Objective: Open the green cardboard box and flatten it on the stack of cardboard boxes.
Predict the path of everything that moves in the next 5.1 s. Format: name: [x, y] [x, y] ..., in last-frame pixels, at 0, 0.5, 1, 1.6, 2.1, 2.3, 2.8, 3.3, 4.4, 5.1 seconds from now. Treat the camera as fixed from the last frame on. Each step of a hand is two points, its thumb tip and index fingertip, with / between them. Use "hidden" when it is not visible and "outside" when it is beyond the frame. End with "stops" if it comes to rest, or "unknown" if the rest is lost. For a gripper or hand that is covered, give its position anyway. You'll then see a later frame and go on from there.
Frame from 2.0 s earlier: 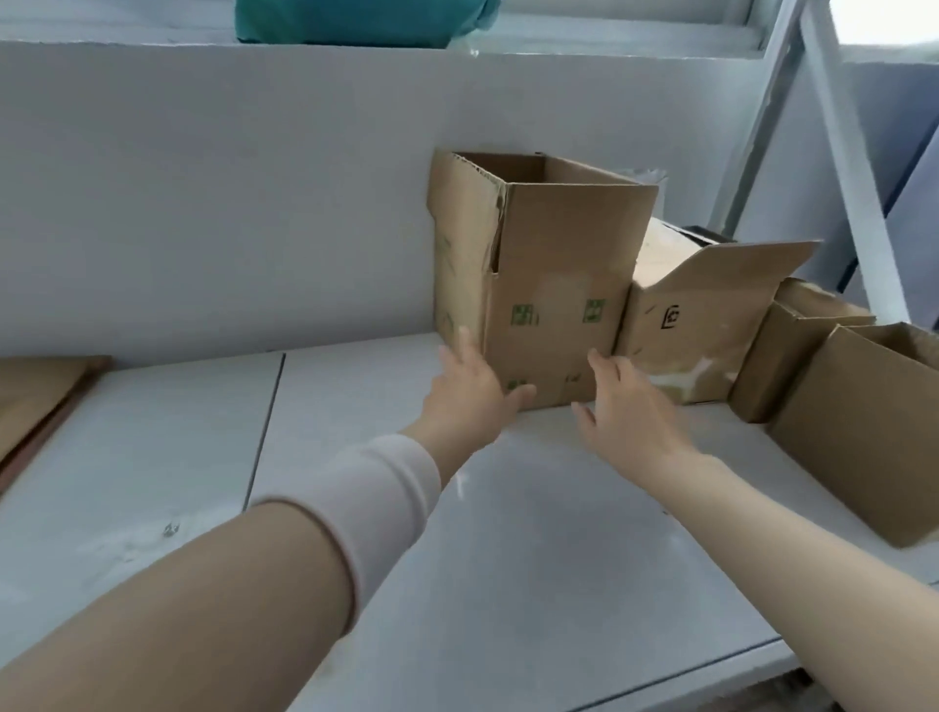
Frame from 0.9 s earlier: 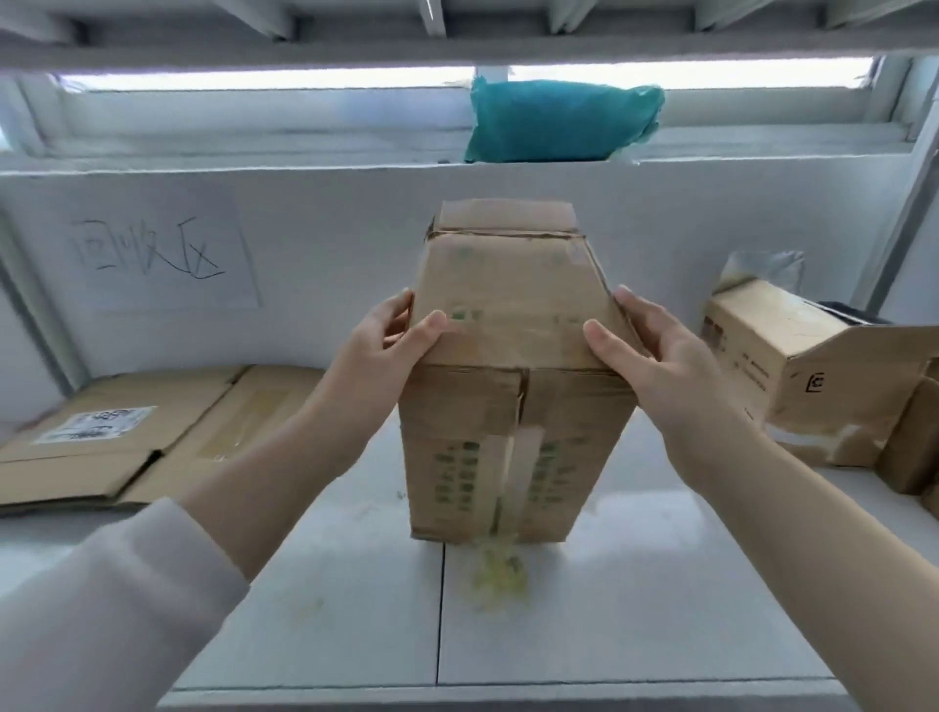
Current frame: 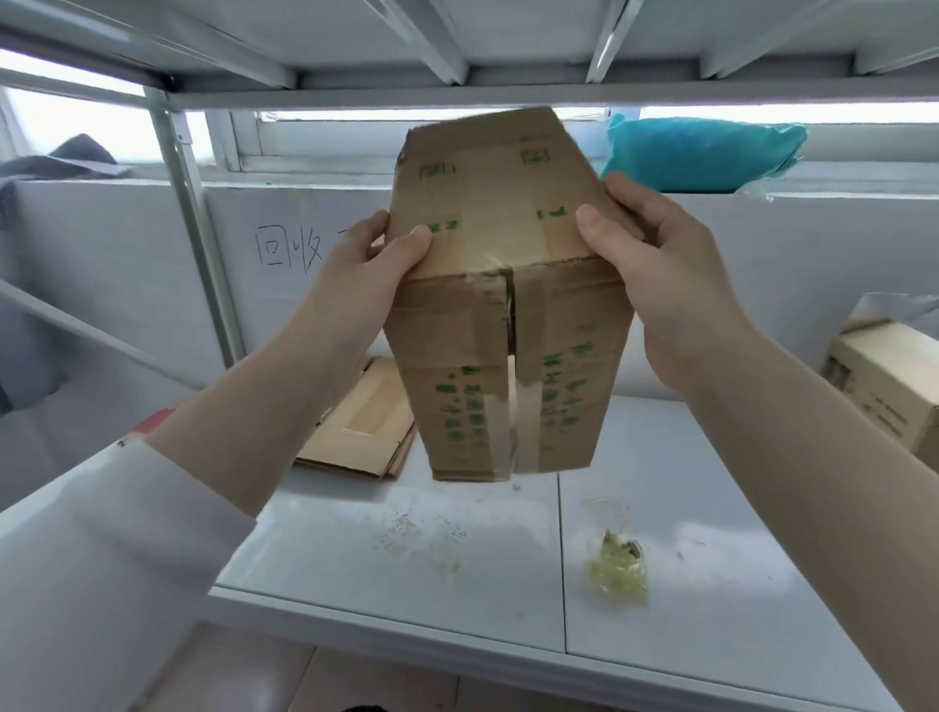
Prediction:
cardboard box with green print: [508, 294] [477, 435] [503, 376] [507, 379] [503, 377] [507, 377] [503, 381] [499, 384] [504, 383] [513, 386]
strip of clear packing tape: [512, 404] [474, 506] [518, 451] [523, 447] [521, 449] [526, 450] [522, 436] [509, 418] [518, 408] [515, 478]
left hand: [428, 227]/[406, 209] [449, 347]/[402, 316] [488, 370]/[426, 302] [489, 362]/[442, 303] [489, 366]/[443, 307] [493, 365]/[446, 307] [485, 362]/[448, 309] [475, 348]/[445, 316] [500, 326]/[517, 325] [551, 364]/[514, 309]
right hand: [581, 202]/[600, 165] [523, 348]/[546, 318] [542, 365]/[562, 305] [545, 372]/[556, 348] [528, 371]/[537, 386] [527, 375]/[548, 350] [513, 360]/[506, 329] [504, 337]/[468, 344] [534, 360]/[541, 371] [487, 519]/[515, 510]

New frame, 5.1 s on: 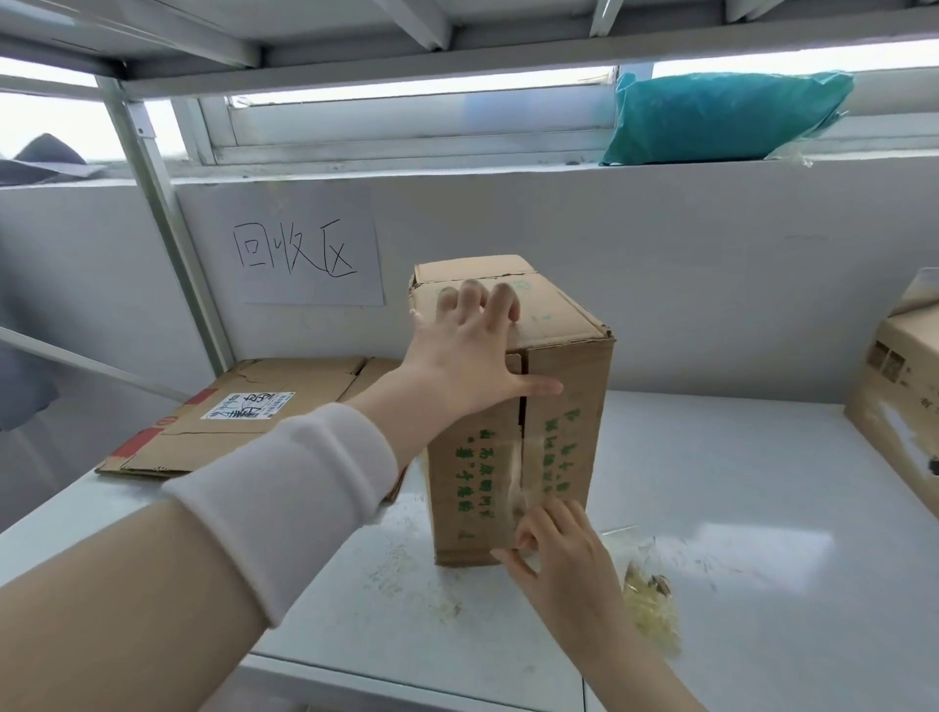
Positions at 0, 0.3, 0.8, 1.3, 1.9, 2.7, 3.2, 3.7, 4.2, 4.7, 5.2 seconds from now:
cardboard box with green print: [514, 411] [482, 398] [462, 387] [481, 402] [490, 360] [435, 403] [429, 403] [433, 395] [428, 399] [432, 393] [443, 390]
strip of clear packing tape: [521, 514] [540, 483] [503, 454] [502, 470] [527, 360] [464, 375] [448, 361] [423, 406] [436, 366] [423, 403] [574, 541]
left hand: [558, 383]/[512, 315] [508, 345]/[488, 286] [465, 335]/[444, 281] [489, 348]/[473, 289] [431, 360]/[397, 308] [397, 341]/[382, 290] [399, 335]/[389, 289] [392, 324]/[379, 290] [397, 324]/[385, 287] [389, 316]/[382, 286] [391, 312]/[384, 287]
right hand: [491, 558]/[522, 550] [575, 512]/[594, 547] [522, 452]/[577, 434] [504, 450]/[572, 414] [529, 394]/[583, 333] [473, 362]/[484, 333] [435, 362]/[447, 324] [431, 361]/[440, 342] [440, 384]/[452, 301] [449, 393]/[455, 394] [616, 529]/[610, 538]

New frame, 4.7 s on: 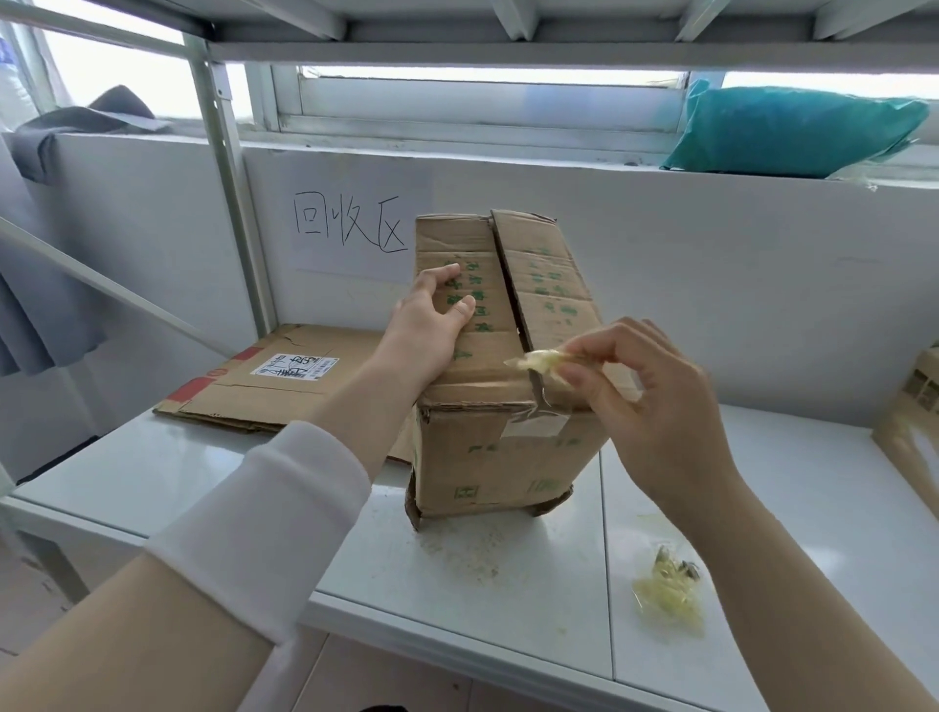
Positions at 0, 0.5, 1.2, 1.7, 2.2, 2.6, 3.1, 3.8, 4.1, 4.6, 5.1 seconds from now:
cardboard box with green print: [499, 367] [512, 370] [539, 378] [526, 375] [550, 361] [490, 373] [504, 363] [509, 296] [366, 364] [341, 516] [370, 587]
strip of clear packing tape: [543, 364] [640, 509] [668, 571] hidden hidden hidden hidden hidden hidden hidden hidden
left hand: [470, 291]/[462, 262] [469, 287]/[462, 264] [485, 292]/[475, 262] [497, 301]/[434, 251] [384, 243]/[383, 172] [362, 295]/[391, 194] [431, 227]/[436, 188] [371, 65]/[359, 80] [186, 183]/[205, 180] [144, 568]/[165, 521] [311, 486]/[327, 451]
right hand: [551, 361]/[554, 363] [673, 506]/[668, 512] [669, 532]/[680, 501] [577, 383]/[610, 310] [687, 369]/[681, 249] [660, 370]/[603, 286] [658, 402]/[613, 298] [599, 491]/[656, 461] [615, 460]/[596, 401] [453, 626]/[391, 584] [441, 643]/[444, 585]

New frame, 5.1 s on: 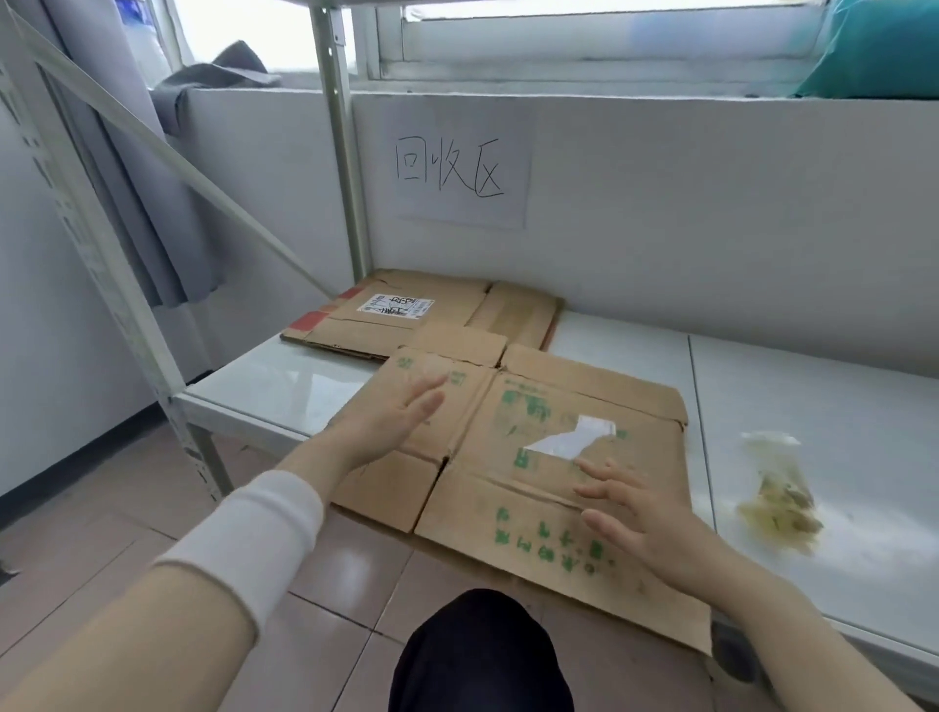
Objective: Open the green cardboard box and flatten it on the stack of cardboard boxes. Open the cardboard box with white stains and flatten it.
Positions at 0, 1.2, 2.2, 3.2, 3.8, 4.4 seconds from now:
cardboard box with green print: [514, 462] [523, 454] [430, 291] [428, 305] stops
left hand: [444, 387]/[453, 362] [440, 383]/[412, 363] [350, 254]/[317, 250] [535, 319]/[533, 313] outside outside
right hand: [581, 511]/[563, 481] [589, 483]/[632, 447] [527, 298]/[542, 300] [624, 358]/[642, 338] outside outside

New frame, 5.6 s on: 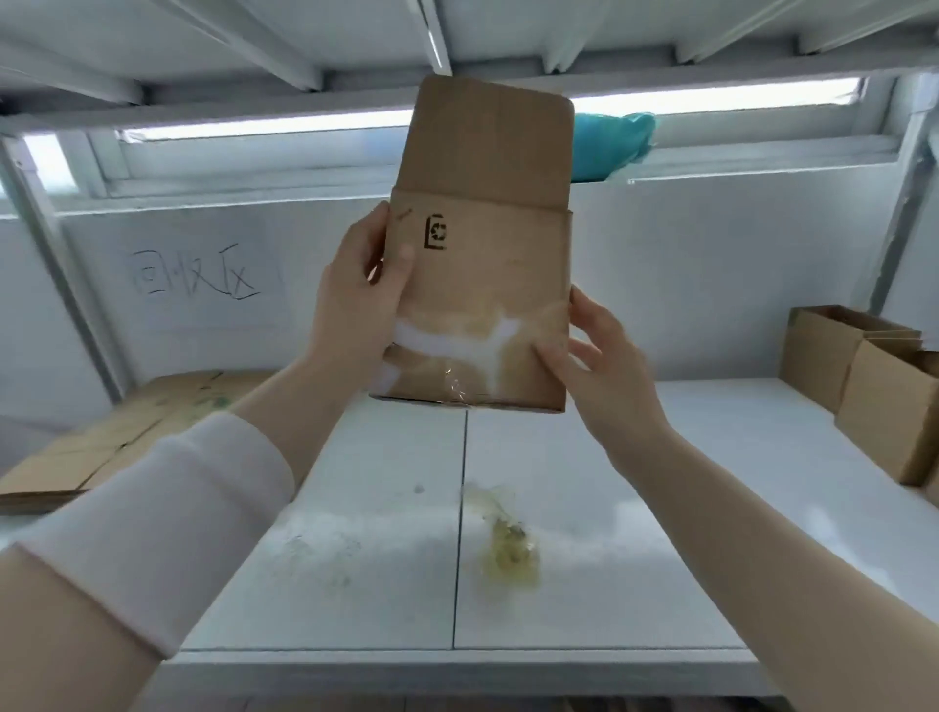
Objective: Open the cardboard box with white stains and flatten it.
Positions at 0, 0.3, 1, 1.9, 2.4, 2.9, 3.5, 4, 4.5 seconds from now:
cardboard box with white stains: [477, 279] [331, 375] [334, 444] [321, 447] [293, 457] [308, 453] [323, 448] stops
strip of yellowish clear packing tape: [458, 379] [352, 455] [354, 422] [321, 399] [328, 441] [346, 484] [382, 567] [395, 501] [380, 534]
left hand: [407, 246]/[393, 206] [262, 341]/[258, 282] [315, 399]/[305, 352] [314, 395]/[304, 349] [311, 429]/[338, 377] [326, 422]/[340, 389] [373, 442]/[352, 377] [375, 429]/[362, 371] [366, 418]/[352, 365]
right hand: [535, 333]/[565, 279] [380, 361]/[413, 305] [379, 400]/[376, 375] [326, 380]/[346, 389] [329, 428]/[336, 437] [342, 455]/[368, 484] [355, 600]/[405, 601] [337, 531]/[383, 501] [378, 549]/[389, 529]

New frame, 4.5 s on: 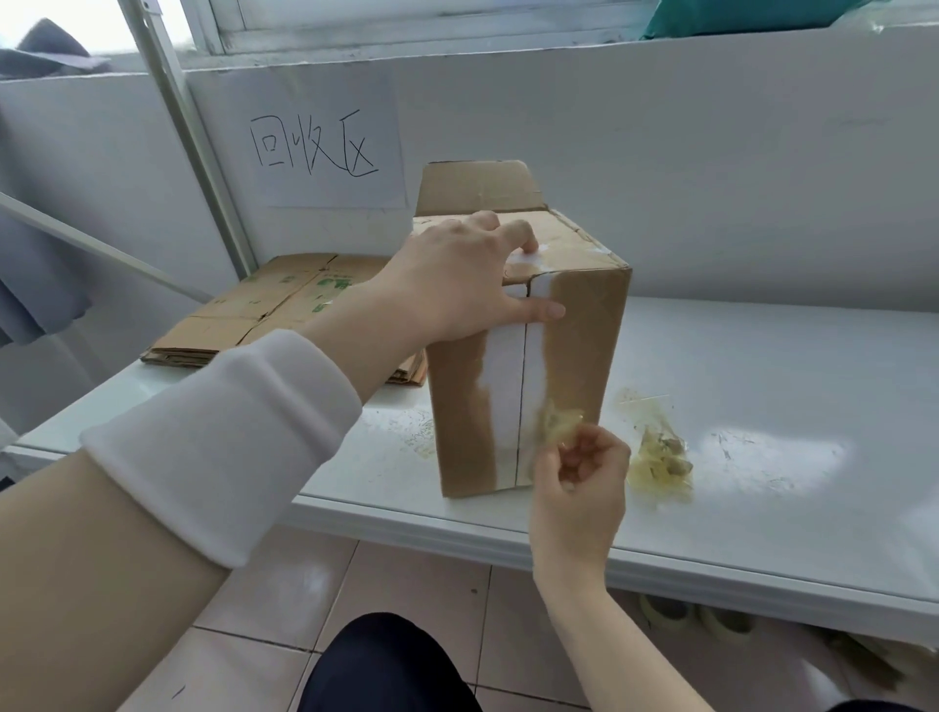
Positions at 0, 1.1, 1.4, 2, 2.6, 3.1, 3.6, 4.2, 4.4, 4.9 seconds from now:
cardboard box with white stains: [514, 335] [438, 300] [449, 332] [459, 336] [467, 337] [486, 348] [466, 340] [446, 328] [448, 330] [462, 293]
strip of yellowish clear packing tape: [558, 429] [541, 265] [535, 281] [521, 269] [612, 243] [635, 440] [660, 433] hidden hidden hidden
left hand: [563, 305]/[534, 246] [325, 209]/[324, 263] [398, 278]/[384, 204] [492, 271]/[469, 219] [485, 276]/[466, 223] [514, 290]/[489, 233] [469, 272]/[449, 222] [428, 302]/[439, 226] [429, 274]/[433, 246] [441, 72]/[437, 82]
right hand: [550, 442]/[574, 425] [555, 275]/[551, 235] [576, 279]/[557, 251] [550, 268]/[531, 263] [634, 238]/[648, 242] [674, 496]/[644, 469] [630, 424]/[646, 364] [549, 344]/[550, 272] [567, 332]/[557, 323] [543, 211]/[604, 197]

